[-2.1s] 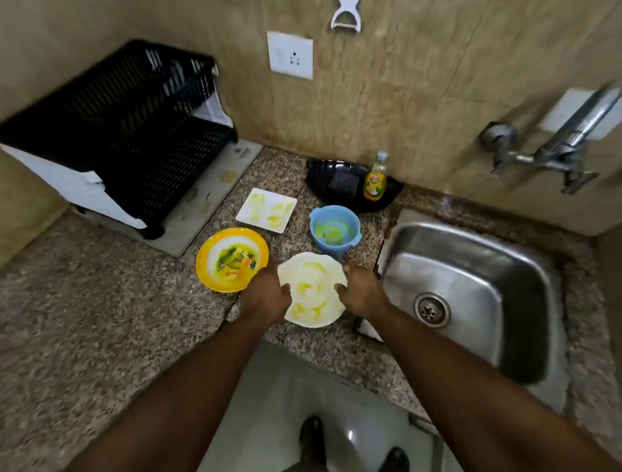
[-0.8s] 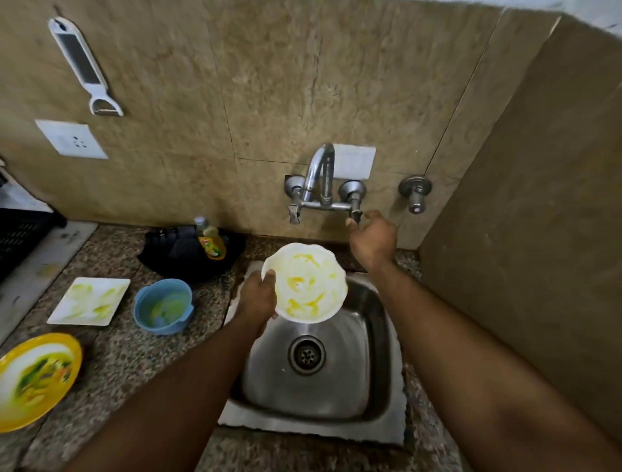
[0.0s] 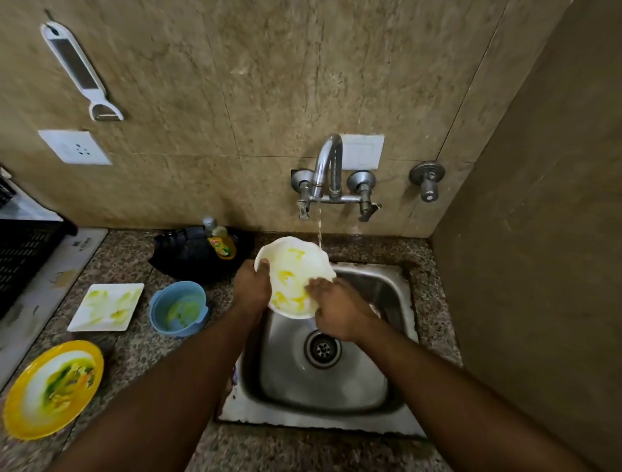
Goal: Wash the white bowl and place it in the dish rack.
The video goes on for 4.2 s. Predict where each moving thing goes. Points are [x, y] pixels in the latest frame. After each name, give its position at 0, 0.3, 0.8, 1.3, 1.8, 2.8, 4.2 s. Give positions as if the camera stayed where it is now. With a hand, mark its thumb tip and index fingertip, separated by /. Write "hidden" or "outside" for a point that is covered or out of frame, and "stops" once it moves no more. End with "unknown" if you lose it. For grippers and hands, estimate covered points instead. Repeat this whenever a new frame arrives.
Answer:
white scalloped bowl: [294, 276] [288, 273] [298, 272] [316, 280] [314, 281] [333, 274] [310, 287]
left hand: [264, 260]/[265, 271] [262, 273]/[260, 262] [267, 281]/[271, 268] [293, 268]/[287, 268] [322, 287]/[311, 260] [306, 293]/[307, 285] [288, 260]/[286, 261]
right hand: [316, 311]/[306, 280] [314, 320]/[307, 268] [318, 313]/[312, 253] [340, 268]/[345, 257] [343, 271]/[344, 268] [364, 272]/[369, 270] [321, 256]/[312, 249]

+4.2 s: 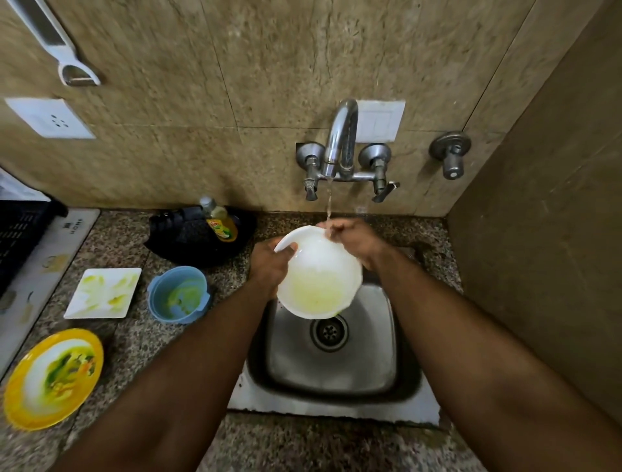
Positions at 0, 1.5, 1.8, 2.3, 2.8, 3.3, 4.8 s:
white scalloped bowl: [319, 273] [306, 253] [309, 248] [338, 245] [341, 251] [324, 254] [331, 277]
left hand: [294, 245]/[291, 245] [292, 288]/[288, 265] [293, 276]/[294, 259] [334, 271]/[321, 245] [312, 242]/[314, 252] [297, 235]/[299, 237] [299, 262]/[302, 266]
right hand: [330, 240]/[321, 232] [331, 220]/[322, 230] [326, 248]/[335, 227] [358, 255]/[367, 228] [360, 263]/[369, 237] [323, 267]/[336, 233] [301, 286]/[308, 262]

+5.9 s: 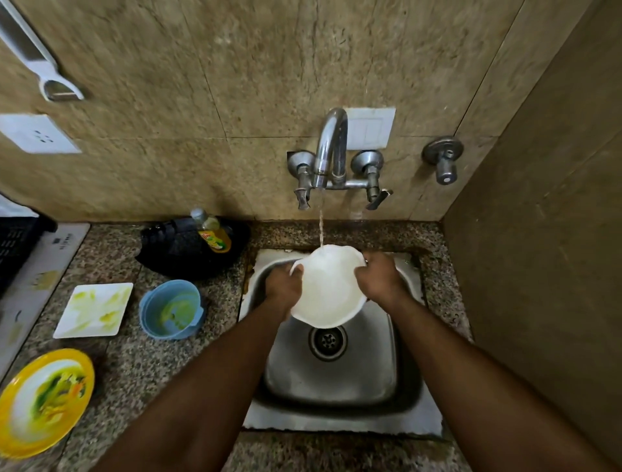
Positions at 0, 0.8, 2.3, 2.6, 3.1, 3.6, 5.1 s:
white scalloped bowl: [328, 285] [326, 256] [321, 269] [325, 270] [318, 279] [311, 272] [334, 269]
left hand: [301, 264]/[299, 266] [299, 257]/[301, 240] [297, 238]/[323, 253] [312, 241]/[323, 253] [310, 249]/[323, 252] [304, 255]/[315, 255] [317, 236]/[322, 241]
right hand: [361, 272]/[355, 262] [354, 248]/[357, 244] [336, 310]/[337, 268] [322, 318]/[328, 271] [320, 244]/[322, 229] [312, 234]/[309, 222] [358, 225]/[356, 245]

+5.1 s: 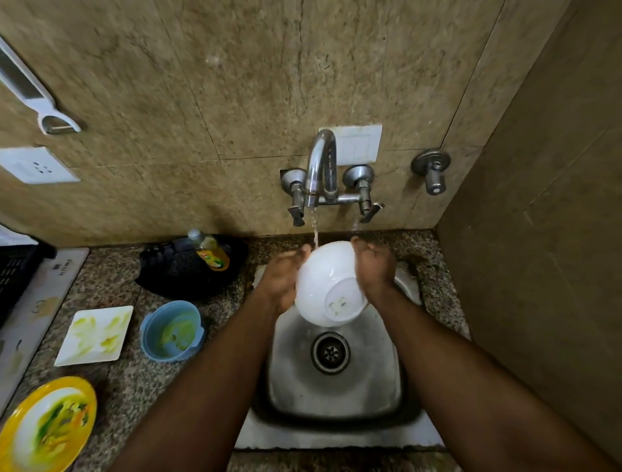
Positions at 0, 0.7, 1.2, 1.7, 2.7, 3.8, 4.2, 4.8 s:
white scalloped bowl: [331, 283] [305, 291] [304, 292] [313, 293] [311, 296] [325, 300] [321, 304] [319, 304]
left hand: [313, 251]/[318, 256] [295, 260]/[303, 265] [285, 267]/[296, 277] [294, 259]/[298, 273] [294, 263]/[305, 266] [315, 285]/[318, 281] [318, 292]/[319, 283] [323, 296]/[325, 285]
right hand: [353, 238]/[352, 258] [308, 261]/[319, 242] [320, 250]/[322, 249] [320, 238]/[328, 255] [321, 249]/[318, 243] [339, 250]/[332, 253] [326, 253]/[325, 255] [316, 262]/[325, 259]

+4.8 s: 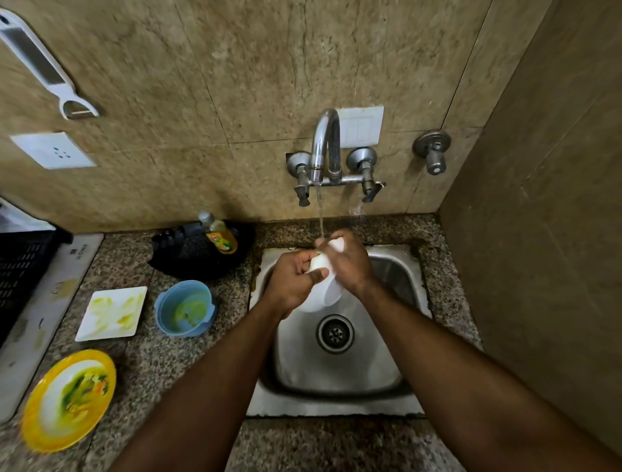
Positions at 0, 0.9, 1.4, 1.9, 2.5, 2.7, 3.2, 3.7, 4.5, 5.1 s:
white scalloped bowl: [324, 278] [318, 259] [320, 269] [318, 261] [338, 254] [335, 251] [337, 255] [318, 246] [327, 249] [330, 257]
left hand: [327, 271]/[330, 260] [326, 237]/[327, 233] [311, 251]/[310, 254] [301, 225]/[297, 236] [331, 239]/[320, 231] [335, 239]/[333, 220] [319, 238]/[312, 235] [297, 231]/[319, 247] [298, 241]/[302, 239] [304, 246]/[307, 244]
right hand: [320, 239]/[329, 238] [316, 217]/[325, 218] [321, 219]/[329, 243] [327, 218]/[324, 230] [337, 228]/[337, 231] [346, 232]/[341, 235] [363, 231]/[358, 234] [323, 241]/[321, 231] [358, 225]/[360, 222] [356, 229]/[390, 188]

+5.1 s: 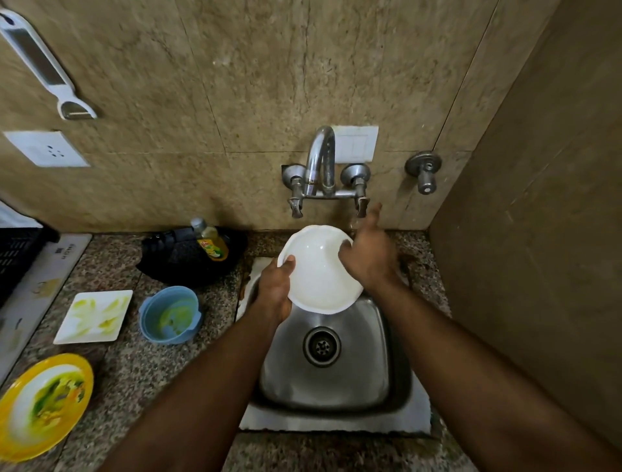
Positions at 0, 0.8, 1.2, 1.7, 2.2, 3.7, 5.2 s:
white scalloped bowl: [320, 270] [321, 263] [312, 250] [304, 250] [307, 258] [151, 297] outside
left hand: [295, 258]/[298, 255] [298, 271]/[292, 283] [291, 257]/[286, 264] [285, 256]/[283, 255] [288, 267]/[285, 269] [126, 327]/[130, 315] outside
right hand: [347, 243]/[382, 205] [355, 257]/[342, 236] [348, 242]/[338, 217] [343, 242]/[331, 218] [344, 248]/[332, 224] [168, 279]/[169, 277] outside

